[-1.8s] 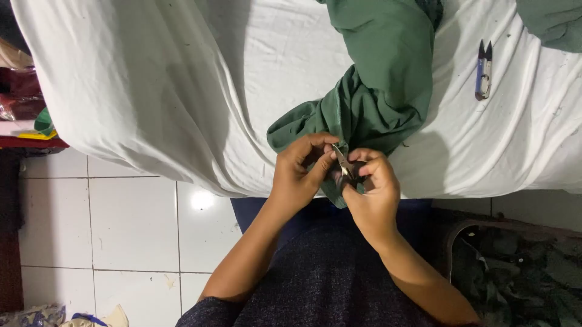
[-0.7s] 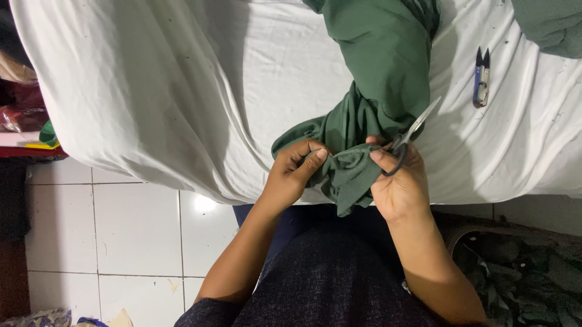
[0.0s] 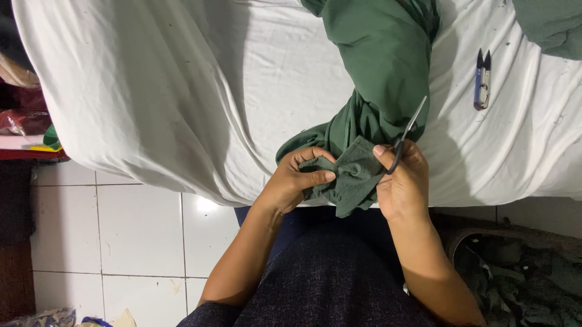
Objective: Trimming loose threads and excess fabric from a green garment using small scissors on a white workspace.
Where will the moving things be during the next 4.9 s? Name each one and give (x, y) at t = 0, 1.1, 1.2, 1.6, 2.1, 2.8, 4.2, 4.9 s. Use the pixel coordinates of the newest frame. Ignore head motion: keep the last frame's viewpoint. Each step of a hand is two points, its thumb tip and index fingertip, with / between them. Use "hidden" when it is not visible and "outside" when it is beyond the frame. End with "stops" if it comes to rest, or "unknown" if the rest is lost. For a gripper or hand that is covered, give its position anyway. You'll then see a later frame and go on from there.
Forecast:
small black-handled scissors: (403, 139) (386, 178) (367, 188) (372, 179) (367, 182) (394, 180) (393, 170) (387, 147)
left hand: (338, 169)/(336, 161) (345, 166)/(349, 163) (348, 167)/(352, 164) (344, 169)/(349, 170) (335, 163)/(345, 167) (335, 165)/(344, 167) (321, 162)/(333, 170) (326, 185)/(336, 160)
right hand: (371, 146)/(391, 154) (361, 166)/(385, 182) (352, 170)/(374, 188) (355, 164)/(373, 183) (357, 191)/(387, 189) (366, 173)/(389, 178) (369, 159)/(396, 174) (359, 157)/(382, 163)

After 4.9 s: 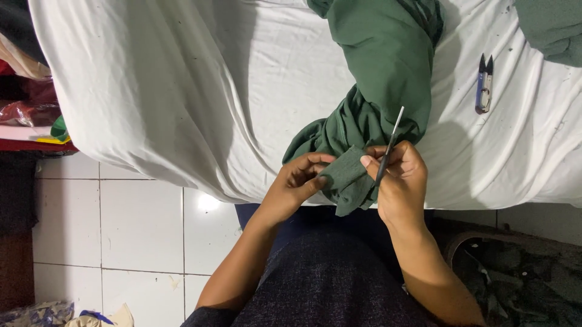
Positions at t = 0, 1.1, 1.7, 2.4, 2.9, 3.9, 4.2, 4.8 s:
green garment: (376, 100) (374, 101) (374, 97) (375, 96) (385, 112) (329, 105) (335, 99) (336, 103)
small black-handled scissors: (389, 147) (390, 194) (354, 179) (382, 127) (490, 115) (381, 143) (370, 162) (351, 187)
left hand: (328, 183)/(338, 158) (305, 165)/(312, 161) (300, 172)/(284, 168) (339, 176)/(328, 162) (263, 157)/(263, 167) (251, 172)/(256, 139) (350, 229)/(359, 187) (310, 177)/(296, 174)
right hand: (361, 156)/(384, 162) (367, 184)/(388, 198) (339, 186)/(357, 193) (369, 129)/(394, 138) (467, 120)/(483, 137) (358, 136)/(371, 141) (347, 171)/(368, 179) (361, 197)/(373, 190)

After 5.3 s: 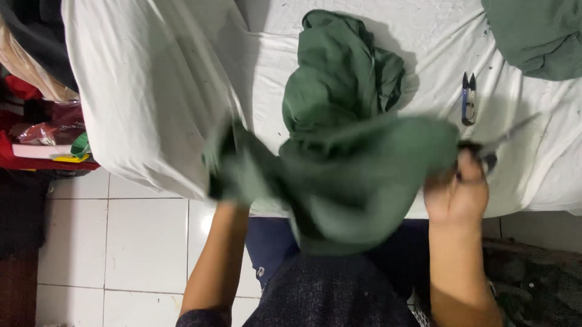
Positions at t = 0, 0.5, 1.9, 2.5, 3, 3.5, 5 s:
green garment: (336, 136) (329, 102) (322, 117) (323, 116) (320, 113) (325, 114) (326, 111)
small black-handled scissors: (486, 148) (412, 147) (440, 155) (443, 161) (345, 139) (428, 177) (398, 186)
left hand: (264, 161)/(276, 139) (260, 140)/(259, 130) (280, 186)/(279, 187) (323, 163)/(324, 163) (317, 164)/(318, 163) (318, 210)/(311, 212) (366, 194)/(362, 191)
right hand: (462, 153)/(455, 134) (393, 149)/(417, 159) (424, 154)/(443, 164) (420, 159)/(438, 173) (348, 146)/(360, 146) (407, 173)/(425, 181) (366, 190)/(387, 188)

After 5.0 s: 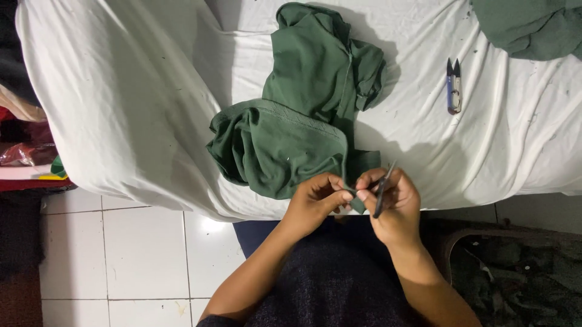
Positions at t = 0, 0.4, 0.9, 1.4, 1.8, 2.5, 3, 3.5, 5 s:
small black-handled scissors: (383, 186) (398, 184) (397, 168) (402, 172) (395, 171) (378, 166) (358, 172) (370, 168) (368, 195)
left hand: (352, 196)/(348, 193) (331, 178)/(338, 178) (326, 168)/(327, 160) (302, 162)/(308, 147) (299, 162)/(291, 135) (301, 177)/(282, 136) (299, 173)/(296, 147) (332, 178)/(331, 172) (318, 175)/(322, 185)
right hand: (351, 192)/(372, 189) (369, 188)/(388, 191) (378, 171)/(399, 181) (378, 168)/(399, 175) (374, 172)/(392, 184) (371, 169)/(386, 178) (357, 179)/(371, 180) (357, 172)/(377, 180) (350, 187)/(359, 191)

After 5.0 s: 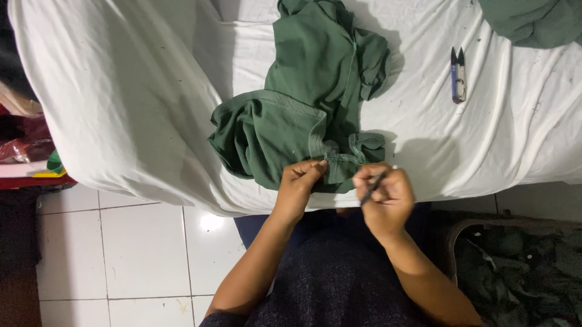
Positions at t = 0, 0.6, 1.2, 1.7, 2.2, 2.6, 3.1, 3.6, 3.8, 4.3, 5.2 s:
small black-handled scissors: (376, 184) (348, 178) (348, 176) (375, 186) (389, 182) (360, 185) (357, 185) (356, 185) (356, 185) (354, 185) (361, 185)
left hand: (323, 167)/(327, 176) (336, 175)/(341, 174) (338, 175)/(338, 171) (330, 172)/(330, 174) (327, 172)/(327, 171) (328, 170)/(331, 159) (331, 172)/(336, 157) (330, 173)/(336, 162) stops
right hand: (357, 176)/(366, 181) (344, 170)/(358, 180) (347, 173)/(365, 181) (352, 180)/(375, 189) (364, 180)/(380, 185) (358, 195)/(382, 194) (360, 195)/(383, 190) (362, 192)/(384, 193) (362, 193)/(384, 193) (363, 193)/(383, 194) (363, 199)/(384, 193)

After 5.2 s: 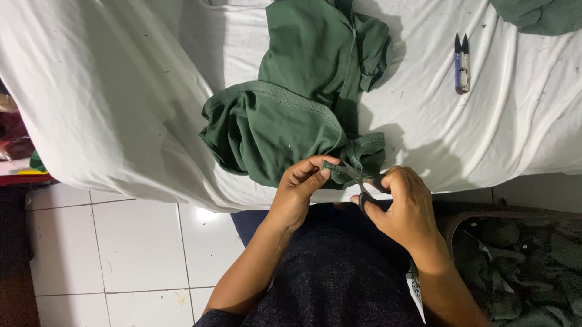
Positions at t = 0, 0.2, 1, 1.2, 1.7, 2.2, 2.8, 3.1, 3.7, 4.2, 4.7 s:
small black-handled scissors: (360, 180) (356, 183) (357, 179) (366, 179) (353, 181) (353, 180) (357, 182) (355, 187) (354, 183) (366, 180) (386, 184)
left hand: (331, 169)/(337, 158) (330, 168)/(336, 156) (327, 171)/(333, 164) (326, 170)/(332, 165) (329, 170)/(332, 168) (331, 170)/(333, 169) (331, 171)/(336, 167) stops
right hand: (362, 194)/(385, 188) (359, 197)/(383, 189) (365, 183)/(384, 188) (371, 186)/(389, 190) (356, 195)/(382, 190) (356, 196)/(382, 192) (359, 199)/(384, 193) (359, 205)/(383, 195) (359, 197)/(383, 194) (359, 199)/(383, 196) (369, 180)/(393, 188)

